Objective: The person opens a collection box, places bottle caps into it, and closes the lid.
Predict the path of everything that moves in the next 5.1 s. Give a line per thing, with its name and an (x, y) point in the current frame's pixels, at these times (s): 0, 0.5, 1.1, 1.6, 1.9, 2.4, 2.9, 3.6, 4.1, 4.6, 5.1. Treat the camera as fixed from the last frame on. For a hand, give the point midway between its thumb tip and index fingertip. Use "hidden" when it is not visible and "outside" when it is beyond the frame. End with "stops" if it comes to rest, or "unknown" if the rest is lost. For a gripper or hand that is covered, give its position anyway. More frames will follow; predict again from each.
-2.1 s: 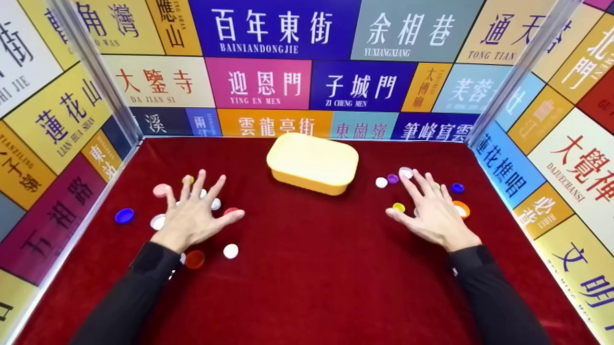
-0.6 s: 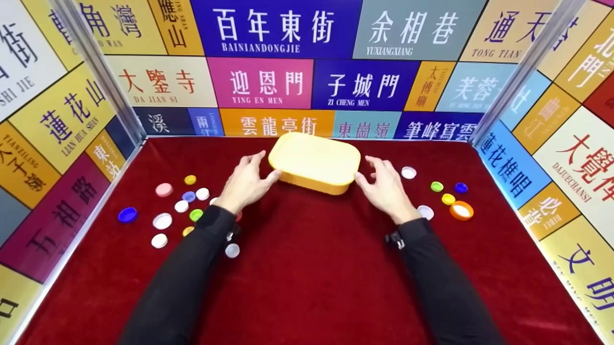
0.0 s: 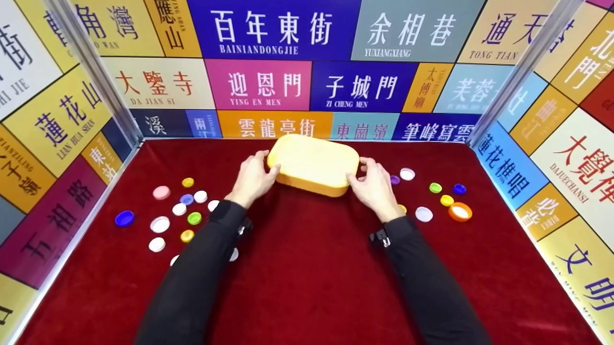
yellow plastic box: (312, 174) (312, 174) (312, 176) (314, 179) (315, 183) (316, 190) (318, 197) (320, 211) (320, 222) (320, 231) (321, 232)
yellow plastic lid: (313, 160) (314, 161) (313, 163) (316, 166) (316, 170) (317, 178) (318, 186) (320, 201) (320, 213) (320, 223) (321, 223)
left hand: (279, 154) (279, 157) (277, 159) (276, 163) (276, 167) (279, 179) (279, 190) (279, 208) (277, 220) (276, 231) (277, 231)
right hand: (360, 162) (357, 165) (358, 166) (361, 170) (363, 172) (366, 177) (368, 184) (371, 195) (372, 203) (373, 212) (373, 209)

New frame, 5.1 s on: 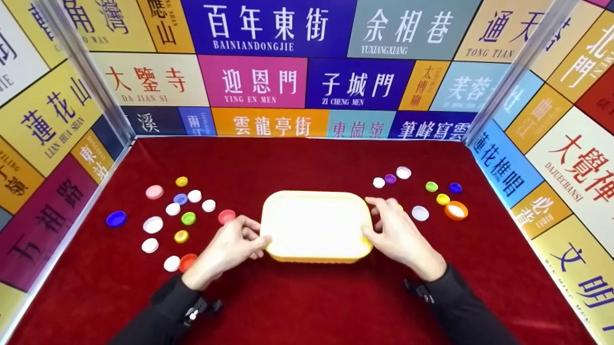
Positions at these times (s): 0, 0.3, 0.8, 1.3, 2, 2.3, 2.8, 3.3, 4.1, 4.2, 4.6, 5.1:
yellow plastic lid: (317, 223) (316, 223) (316, 223) (317, 224) (316, 220) (317, 213) (317, 205) (321, 195) (340, 169) (342, 164) (347, 146) (348, 147)
left hand: (272, 231) (273, 229) (276, 224) (276, 222) (270, 218) (275, 220) stops
right hand: (369, 208) (352, 218) (334, 250) (337, 250) (340, 243) (346, 231) (350, 218) (364, 201) (378, 178) (378, 173) (378, 156) (373, 152)

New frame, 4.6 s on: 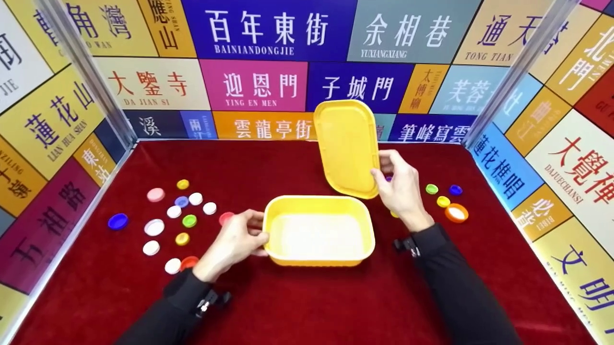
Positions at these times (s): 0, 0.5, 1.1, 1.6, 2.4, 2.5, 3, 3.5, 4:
yellow plastic lid: (347, 149) (348, 150) (341, 163) (339, 167) stops
right hand: (378, 158) (373, 155) (364, 163) (360, 173) (371, 171) (374, 171) (386, 176) (391, 196) (390, 205)

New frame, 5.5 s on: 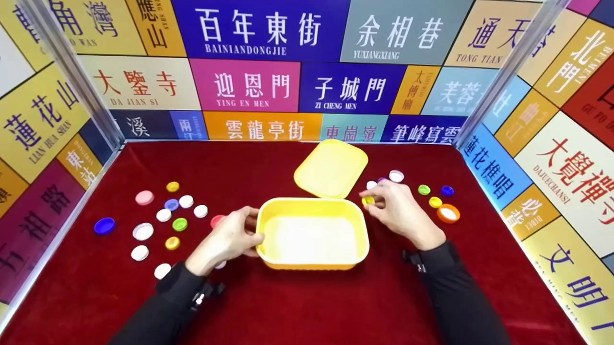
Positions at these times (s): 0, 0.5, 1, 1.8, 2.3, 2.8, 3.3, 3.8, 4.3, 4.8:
yellow bottle cap: (368, 200) (341, 221) (335, 233) (335, 239) stops
translucent bottle cap: (413, 217) (413, 217) (413, 217) (413, 217) (413, 217) (413, 217) (412, 215) (405, 211) (398, 209) (383, 201)
right hand: (368, 198) (341, 219) (336, 232) (342, 212) (379, 186) (405, 197) (407, 206) (405, 206) (397, 203) (381, 195)

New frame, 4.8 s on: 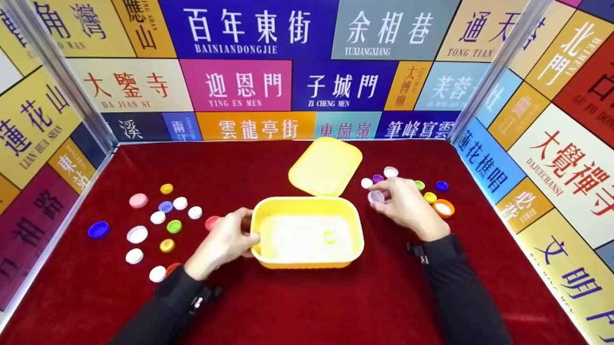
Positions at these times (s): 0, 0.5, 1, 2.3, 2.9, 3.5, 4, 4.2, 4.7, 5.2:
translucent bottle cap: (376, 197) (349, 203) (324, 231) (314, 244) stops
right hand: (375, 192) (348, 198) (323, 228) (322, 230) (330, 208) (361, 182) (379, 178) (385, 174) stops

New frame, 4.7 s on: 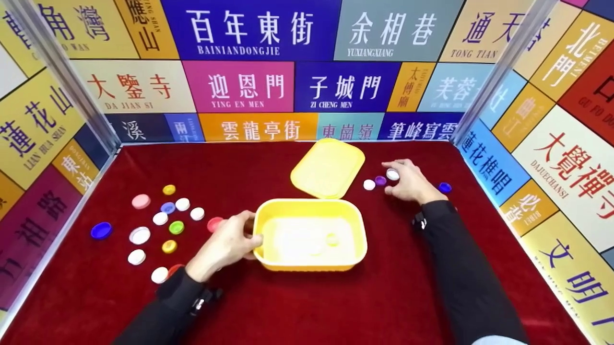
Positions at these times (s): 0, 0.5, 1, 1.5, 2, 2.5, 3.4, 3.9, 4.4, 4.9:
white bottle cap: (392, 174) (394, 179) (392, 178) (382, 178) (366, 183) (338, 201) (315, 243) stops
right hand: (390, 173) (392, 176) (392, 171) (381, 172) (364, 177) (337, 197) (320, 232) (322, 221) (332, 202) (354, 178)

